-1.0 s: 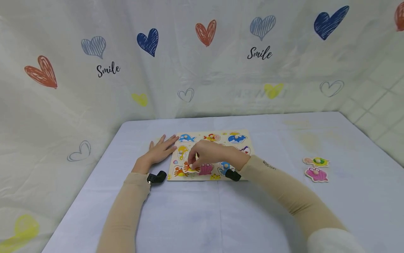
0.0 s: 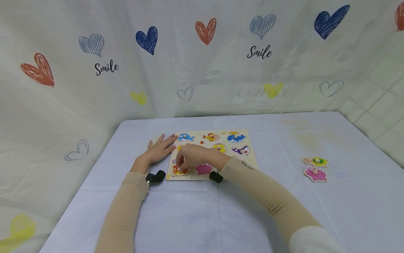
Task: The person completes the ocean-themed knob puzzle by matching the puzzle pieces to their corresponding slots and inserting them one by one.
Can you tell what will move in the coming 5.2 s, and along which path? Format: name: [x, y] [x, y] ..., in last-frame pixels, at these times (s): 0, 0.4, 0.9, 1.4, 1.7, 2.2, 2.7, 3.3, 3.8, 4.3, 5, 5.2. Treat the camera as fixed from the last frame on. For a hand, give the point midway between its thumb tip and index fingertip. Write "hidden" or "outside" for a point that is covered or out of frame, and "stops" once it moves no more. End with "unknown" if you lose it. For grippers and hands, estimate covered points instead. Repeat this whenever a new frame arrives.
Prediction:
green and yellow turtle puzzle piece: [316, 162] [316, 162] [316, 162] [316, 162] [316, 162] [316, 162] [316, 162] [316, 162] [316, 162] [313, 161] [313, 161] [310, 156]
right hand: [183, 171] [183, 171] [183, 171] [184, 171] [184, 171] [185, 169] [211, 158] [267, 148] [304, 146] [322, 160] [321, 161] [318, 157]

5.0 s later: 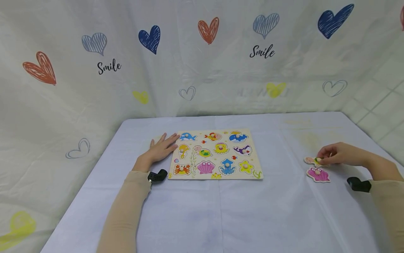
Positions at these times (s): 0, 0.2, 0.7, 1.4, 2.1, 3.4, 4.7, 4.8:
green and yellow turtle puzzle piece: [317, 162] [314, 156] [295, 150] [251, 143] [218, 140] [203, 151] stops
right hand: [324, 162] [322, 158] [304, 152] [260, 146] [227, 142] [208, 151] [212, 147] [215, 147]

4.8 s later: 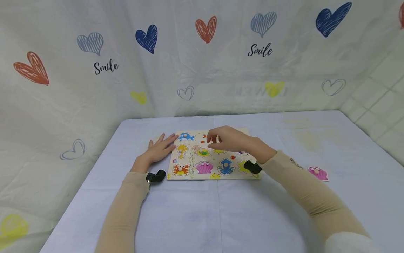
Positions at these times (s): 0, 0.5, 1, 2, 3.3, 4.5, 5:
pink shell puzzle piece: [318, 174] [318, 174] [318, 174] [316, 173] [272, 154] [214, 163] [205, 169]
right hand: [214, 147] [245, 150] [284, 161] [322, 173] [279, 154] [220, 162] [211, 169]

